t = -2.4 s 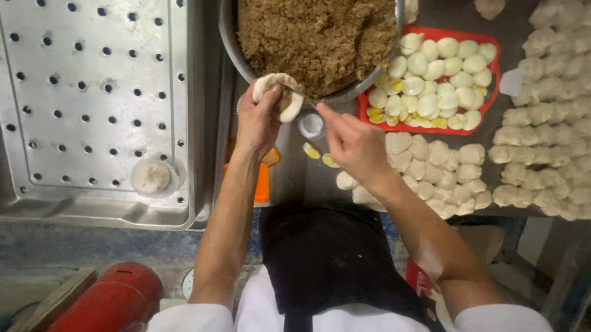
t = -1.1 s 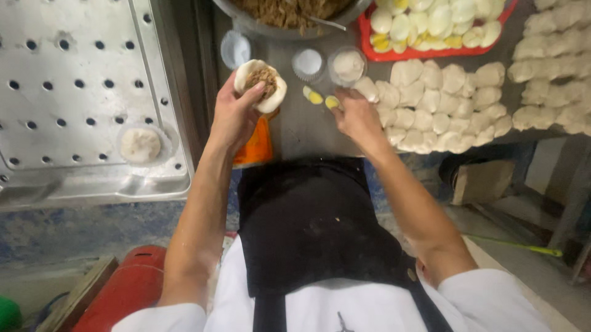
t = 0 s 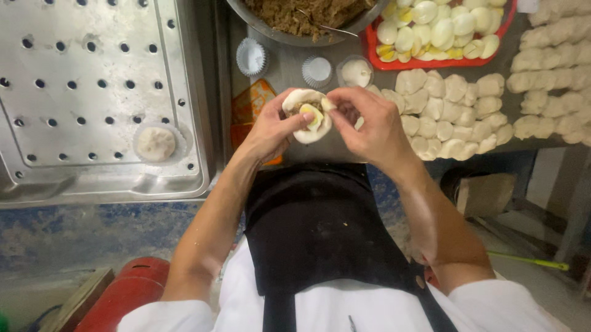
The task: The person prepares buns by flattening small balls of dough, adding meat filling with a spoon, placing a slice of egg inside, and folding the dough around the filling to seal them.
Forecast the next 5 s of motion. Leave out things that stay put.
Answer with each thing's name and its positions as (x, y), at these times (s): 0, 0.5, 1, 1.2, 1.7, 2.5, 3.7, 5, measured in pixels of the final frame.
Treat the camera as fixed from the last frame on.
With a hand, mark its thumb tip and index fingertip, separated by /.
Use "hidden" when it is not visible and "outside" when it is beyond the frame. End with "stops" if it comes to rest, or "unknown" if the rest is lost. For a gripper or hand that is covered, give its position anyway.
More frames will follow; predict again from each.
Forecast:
white bun dough: (307, 114) (299, 85) (315, 108) (317, 112) (317, 119) (311, 107) (280, 139) (254, 136)
boiled egg slice: (312, 116) (307, 92) (315, 115) (316, 114) hidden hidden hidden hidden
left hand: (311, 113)/(316, 94) (305, 100)/(294, 69) (316, 119)/(317, 89) (317, 119)/(323, 93) (319, 121)/(332, 97) (305, 104)/(309, 79) (275, 173)/(271, 117) (239, 126)/(260, 108)
right hand: (328, 111)/(326, 96) (318, 110)/(327, 96) (338, 117)/(342, 96) (336, 118)/(339, 95) (327, 120)/(330, 110) (321, 123)/(321, 97) (309, 139)/(304, 120) (266, 144)/(265, 131)

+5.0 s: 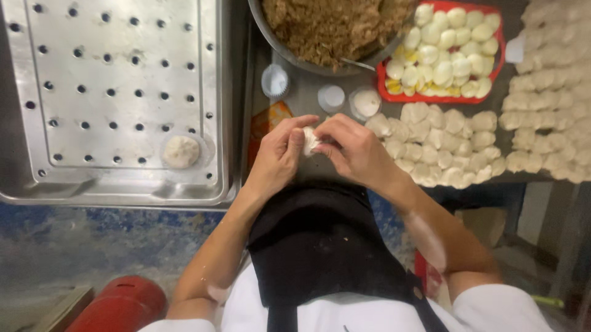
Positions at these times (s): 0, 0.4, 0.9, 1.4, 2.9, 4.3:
white bun dough: (309, 141) (328, 141) (334, 90) (349, 150) (382, 154) (382, 154)
white bun dough: hidden hidden hidden hidden (416, 119) (376, 118)
white paper liner: (331, 97) (331, 97) (331, 97) (351, 151) (381, 158) (381, 158)
white paper liner: hidden hidden hidden (333, 116) (345, 111) hidden
left hand: (302, 131)/(314, 120) (310, 133)/(315, 128) (288, 96)/(297, 101) (283, 86)/(302, 86) (328, 109)/(337, 103) (373, 68)/(394, 39)
right hand: (318, 148)/(321, 137) (324, 168)/(329, 132) (324, 103)/(326, 81) (332, 163)/(343, 135) (385, 137)/(401, 124) (396, 119)/(407, 77)

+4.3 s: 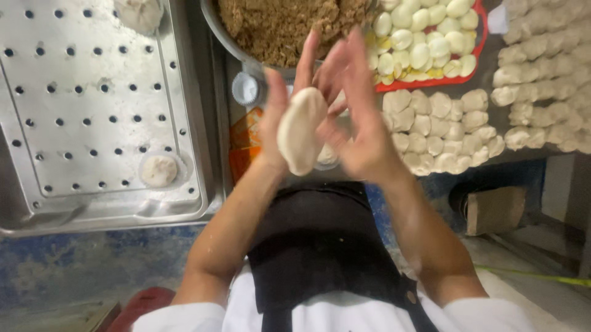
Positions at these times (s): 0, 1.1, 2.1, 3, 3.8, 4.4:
metal spoon: hidden hidden (296, 69) (283, 68) (283, 74) (313, 48)
white bun dough: (301, 130) (333, 171) (272, 85) (258, 73) (263, 76) (265, 72)
left hand: (277, 81)/(313, 42) (331, 176)/(333, 162) (251, 84)/(265, 71) (259, 68)/(255, 56) (262, 69)/(260, 58) (264, 76)/(261, 57)
right hand: (317, 130)/(323, 84) (317, 73)/(317, 68) (314, 84)/(304, 74) (318, 96)/(308, 76) (312, 98)/(304, 80) (338, 80)/(332, 64)

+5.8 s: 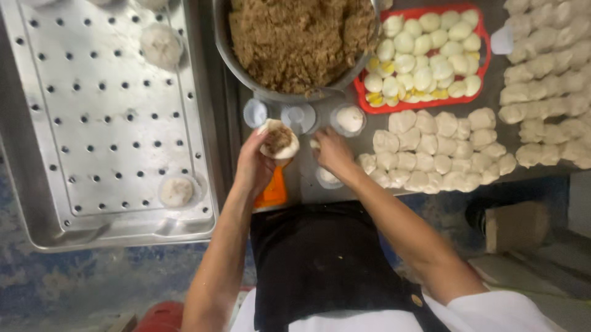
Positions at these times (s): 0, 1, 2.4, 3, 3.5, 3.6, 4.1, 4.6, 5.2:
white bun dough: (278, 139) (282, 143) (291, 149) (297, 155) (295, 159) (296, 149) (287, 142) (294, 131) (279, 160)
boiled egg slice: (315, 144) (277, 148) (282, 154) (288, 160) hidden hidden hidden hidden hidden
left hand: (262, 129)/(272, 122) (289, 147)/(289, 129) (296, 159)/(299, 135) (299, 164)/(308, 144) (288, 169)/(302, 138) (289, 162)/(288, 115) (285, 145)/(287, 123) (275, 147)/(287, 129) (252, 167)/(286, 139)
right hand: (315, 147)/(315, 136) (307, 147)/(301, 134) (312, 154)/(313, 145) (308, 161)/(308, 146) (297, 164)/(295, 156) (296, 160)/(294, 151) (290, 153)/(292, 141) (294, 147)/(297, 129) (297, 169)/(295, 149)

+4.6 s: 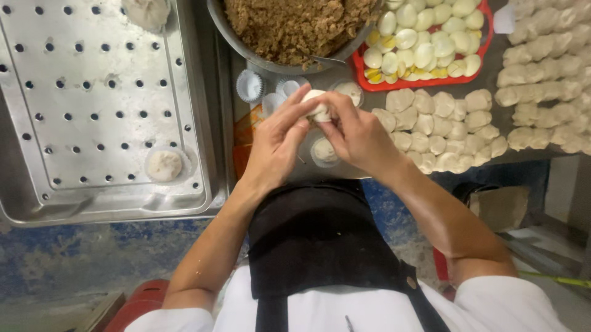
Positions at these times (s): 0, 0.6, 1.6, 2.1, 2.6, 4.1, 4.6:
white bun dough: (318, 105) (304, 136) (318, 116) (313, 133) (302, 113) (323, 128) (323, 128)
white bun dough: hidden hidden hidden hidden (375, 119) (390, 115) (332, 139)
left hand: (298, 123)/(311, 102) (277, 142)/(312, 112) (312, 117)/(323, 96) (313, 137)/(318, 123) (287, 133)/(285, 121) (293, 98)/(288, 119) (291, 85)/(339, 60)
right hand: (317, 122)/(322, 102) (325, 145)/(323, 122) (329, 125)/(330, 113) (329, 143)/(328, 133) (306, 125)/(301, 102) (380, 122)/(390, 117) (348, 135)/(379, 81)

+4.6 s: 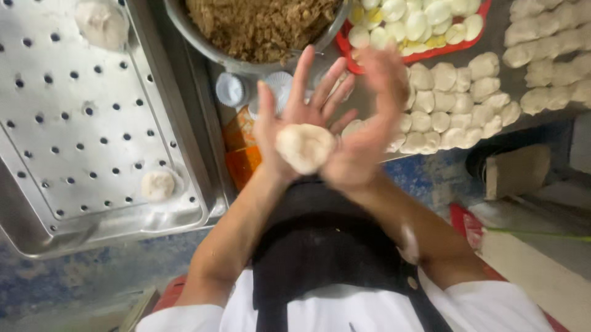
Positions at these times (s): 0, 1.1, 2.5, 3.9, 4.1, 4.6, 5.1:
metal spoon: (309, 51) (309, 51) hidden (248, 70) (251, 81) (258, 83) (266, 76)
white bun dough: (305, 148) (287, 157) (226, 118) (208, 101) (209, 117) (212, 82) (220, 112)
left hand: (259, 90)/(311, 54) (298, 166)/(300, 165) (240, 112)/(238, 100) (203, 89)/(209, 79) (200, 108)/(205, 95) (207, 75)/(213, 61) (216, 103)/(219, 94)
right hand: (318, 144)/(347, 78) (354, 96)/(360, 88) (286, 85)/(280, 79) (281, 93)/(270, 81) (270, 85)/(263, 80) (297, 106)/(283, 90) (284, 81)/(276, 75)

